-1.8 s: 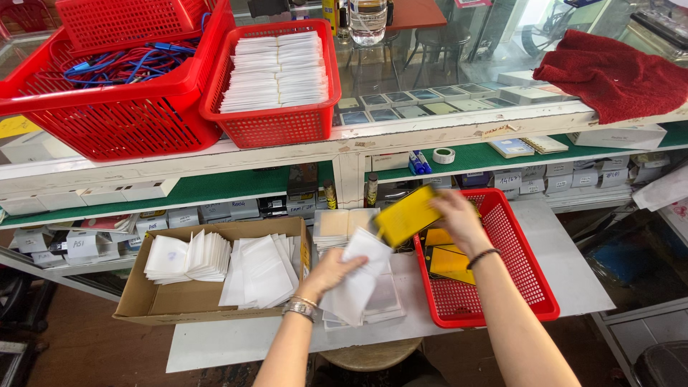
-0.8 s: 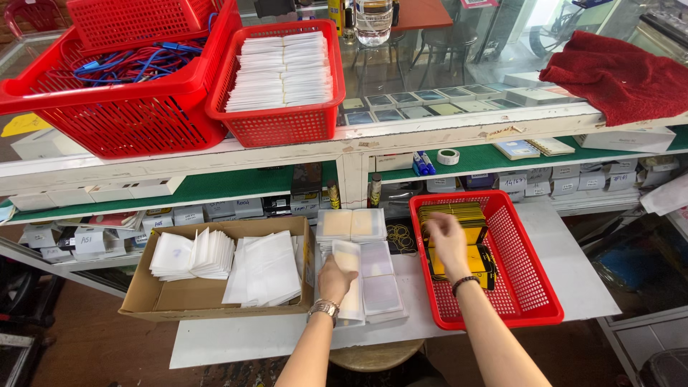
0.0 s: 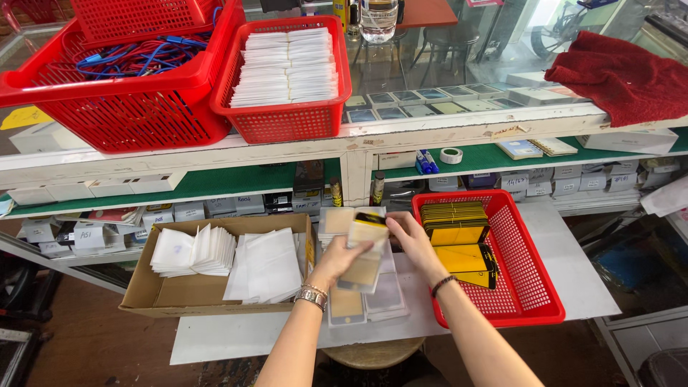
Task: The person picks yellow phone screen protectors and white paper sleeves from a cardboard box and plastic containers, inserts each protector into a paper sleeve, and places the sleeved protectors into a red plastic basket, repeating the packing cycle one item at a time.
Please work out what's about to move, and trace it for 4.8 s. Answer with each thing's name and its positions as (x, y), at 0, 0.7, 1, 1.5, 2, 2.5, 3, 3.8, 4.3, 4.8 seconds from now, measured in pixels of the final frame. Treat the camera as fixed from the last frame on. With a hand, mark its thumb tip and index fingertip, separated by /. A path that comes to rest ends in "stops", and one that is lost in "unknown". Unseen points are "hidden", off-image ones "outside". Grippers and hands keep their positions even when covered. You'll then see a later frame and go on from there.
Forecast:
yellow screen protector: (365, 247) (471, 250) (458, 258) (460, 258) (460, 258) (460, 258) (460, 258) hidden hidden hidden
white paper sleeve: (362, 258) (291, 250) (282, 269) (282, 269) (282, 269) (282, 269) (282, 269) hidden hidden hidden
yellow screen protector: (346, 299) (346, 299) (346, 299) (348, 285) (341, 265) (352, 219) (438, 202) (456, 257) hidden hidden
white paper sleeve: (346, 299) (346, 299) (346, 299) (348, 285) (341, 265) (355, 232) (356, 279) (275, 266) (281, 271) (281, 271)
stack of yellow screen protectors: (466, 266) (466, 266) (466, 266) (466, 266) (466, 266) (466, 266) (466, 266) (466, 266) (469, 253) (471, 246)
left hand: (371, 244)/(370, 242) (296, 241)/(277, 243) (317, 246)/(305, 231) (352, 275)/(327, 252) (352, 255)/(332, 240) (358, 218)/(359, 215) (374, 262)/(372, 261) (320, 226)/(297, 205) (442, 267)/(442, 267) (442, 267)/(438, 269)
right hand: (385, 225)/(382, 225) (507, 229)/(508, 233) (470, 247)/(494, 241) (408, 221)/(407, 213) (365, 263)/(366, 256) (367, 242)/(362, 237) (460, 190)/(459, 188) (490, 237)/(484, 238) (487, 267)/(476, 256) (472, 258)/(463, 257)

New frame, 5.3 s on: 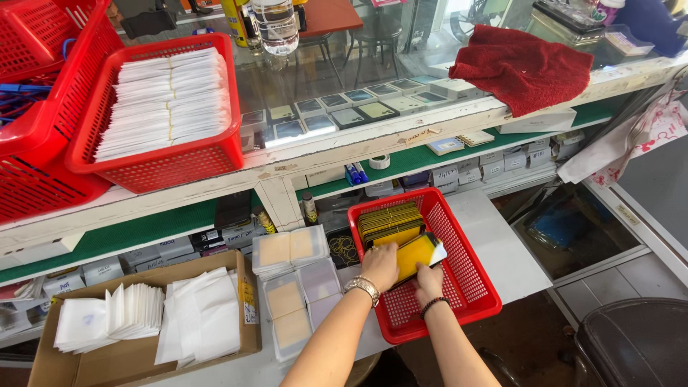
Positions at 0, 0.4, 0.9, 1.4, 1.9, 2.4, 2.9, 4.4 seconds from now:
stack of yellow screen protectors: (414, 258) (395, 264) (397, 270) (397, 259) (393, 249) (329, 234) (274, 270) (288, 298)
left hand: (400, 263)/(398, 246) (394, 232)/(390, 232) (394, 234)/(388, 236) (420, 255)/(381, 239) (394, 216)/(366, 231) (327, 201)/(325, 198) (301, 243)/(281, 227) (300, 251)/(329, 248)
right hand: (414, 254)/(422, 249) (398, 261)/(404, 239) (420, 243)/(409, 232) (415, 263)/(397, 258) (388, 266)/(410, 231) (337, 250)/(357, 206) (334, 247)/(301, 263) (339, 238)/(337, 237)

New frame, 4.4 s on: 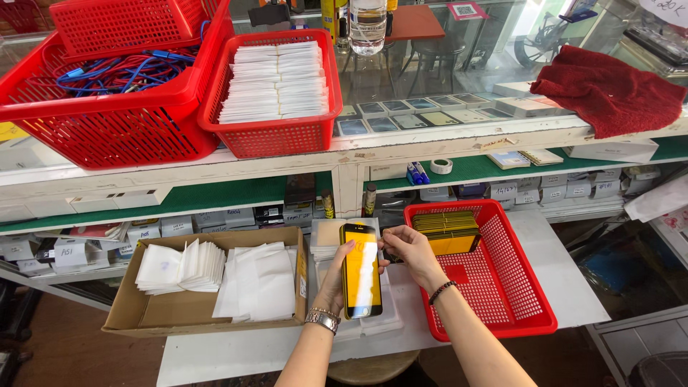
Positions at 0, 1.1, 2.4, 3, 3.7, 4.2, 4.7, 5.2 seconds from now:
stack of yellow screen protectors: (361, 270) (369, 275) (362, 260) (442, 251) (445, 251) (454, 249) stops
thin rubber band: (382, 241) (383, 245) (366, 262) hidden hidden hidden hidden hidden
left hand: (351, 240)/(378, 243) (373, 241)/(397, 257) (363, 264)/(370, 253) (425, 253)/(395, 222) (421, 271)/(410, 250) (347, 240)/(344, 231) (341, 264)/(335, 253) (343, 279)/(328, 258)
right hand: (387, 236)/(384, 235) (383, 239)/(373, 237) (376, 265)/(381, 272) (450, 231)/(437, 233) (447, 231)/(444, 235) (417, 201)/(419, 191) (352, 270)/(360, 251) (364, 283)/(389, 260)

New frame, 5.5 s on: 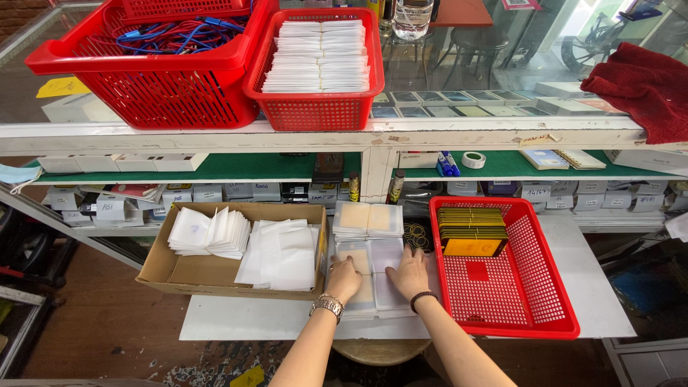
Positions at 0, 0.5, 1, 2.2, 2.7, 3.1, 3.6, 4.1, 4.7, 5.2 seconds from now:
bundle of sleeved screen protectors: (358, 278) (360, 268) (370, 241) (372, 276) (360, 270) (354, 272) (353, 274) (355, 285) stops
thin rubber band: hidden hidden (366, 242) (388, 228) (414, 241) (415, 260) stops
yellow screen protector: hidden hidden hidden hidden hidden hidden (352, 269) (359, 241) (395, 228) (411, 209)
white paper sleeve: hidden hidden hidden hidden hidden hidden (352, 269) (359, 241) (373, 273) (342, 262)
left hand: (359, 268)/(349, 247) (368, 268)/(350, 257) (361, 226)/(355, 199) (372, 277)/(381, 275) (357, 265)/(351, 258) (350, 259)/(331, 243) (349, 263)/(336, 248) (360, 221)/(362, 222) (387, 257)/(385, 259) (349, 241)/(348, 242)
right hand: (383, 264)/(403, 242) (366, 267)/(368, 260) (388, 220)/(384, 215) (388, 223)/(382, 227) (409, 227)/(412, 226) (412, 220)/(416, 212) (355, 277)/(359, 256) (365, 261)/(357, 256) (409, 198)/(403, 196) (422, 202)/(425, 193)

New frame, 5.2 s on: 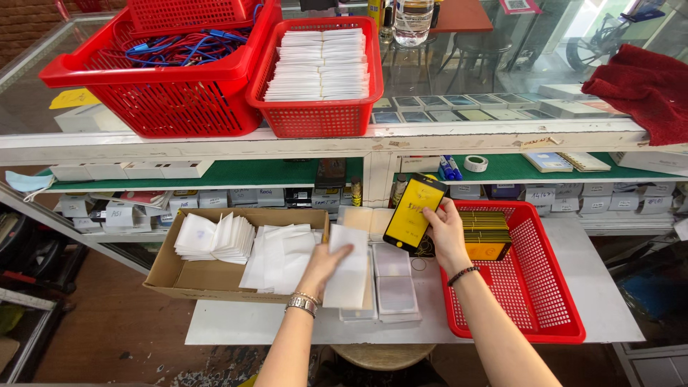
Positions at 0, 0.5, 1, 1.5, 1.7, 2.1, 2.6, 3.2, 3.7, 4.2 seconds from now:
yellow screen protector: (414, 213) (484, 274) stops
white paper sleeve: (346, 267) (338, 252) (301, 260) (306, 264) (306, 264) hidden hidden hidden hidden hidden
stack of white paper sleeves: (279, 259) (279, 259) (279, 259) (290, 259) (295, 259) (302, 256) (294, 246) (284, 228) (293, 240) (297, 251)
left hand: (352, 246)/(351, 247) (333, 230)/(331, 227) (302, 245)/(284, 229) (294, 243)/(245, 258) (296, 240)/(262, 264) (317, 240)/(300, 255) (312, 240)/(298, 239) (296, 242)/(277, 217) (303, 263)/(288, 226) (307, 266)/(290, 228)
right hand: (425, 206)/(428, 197) (501, 272)/(510, 262) (450, 218)/(462, 207) (364, 224)/(360, 216) (366, 231)/(362, 223) (370, 232)/(364, 225) (341, 245)/(343, 235) (302, 231)/(306, 208) (306, 259)/(313, 218) (306, 253)/(316, 209)

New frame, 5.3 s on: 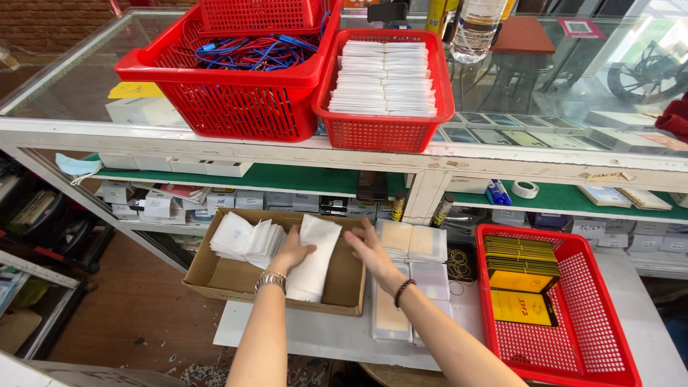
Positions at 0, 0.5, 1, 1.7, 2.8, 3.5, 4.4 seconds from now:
stack of white paper sleeves: (312, 258) (301, 258) (294, 262) stops
yellow screen protector: (390, 307) (390, 307) (390, 307) (390, 284) (419, 291) (527, 304) (517, 319)
white paper sleeve: (390, 307) (390, 307) (390, 307) (389, 284) (415, 298) (407, 286) (333, 272)
left hand: (321, 244)/(301, 221) (310, 256)/(310, 248) (401, 297)/(369, 261) (387, 276)/(371, 262) (430, 279)/(426, 281) (417, 264)/(410, 257) (397, 297)/(380, 254)
right hand: (348, 231)/(365, 217) (411, 244)/(403, 243) (396, 287)/(404, 278) (398, 281)/(402, 275) (437, 248)/(434, 252) (551, 293)/(568, 292) (401, 280)/(400, 273)

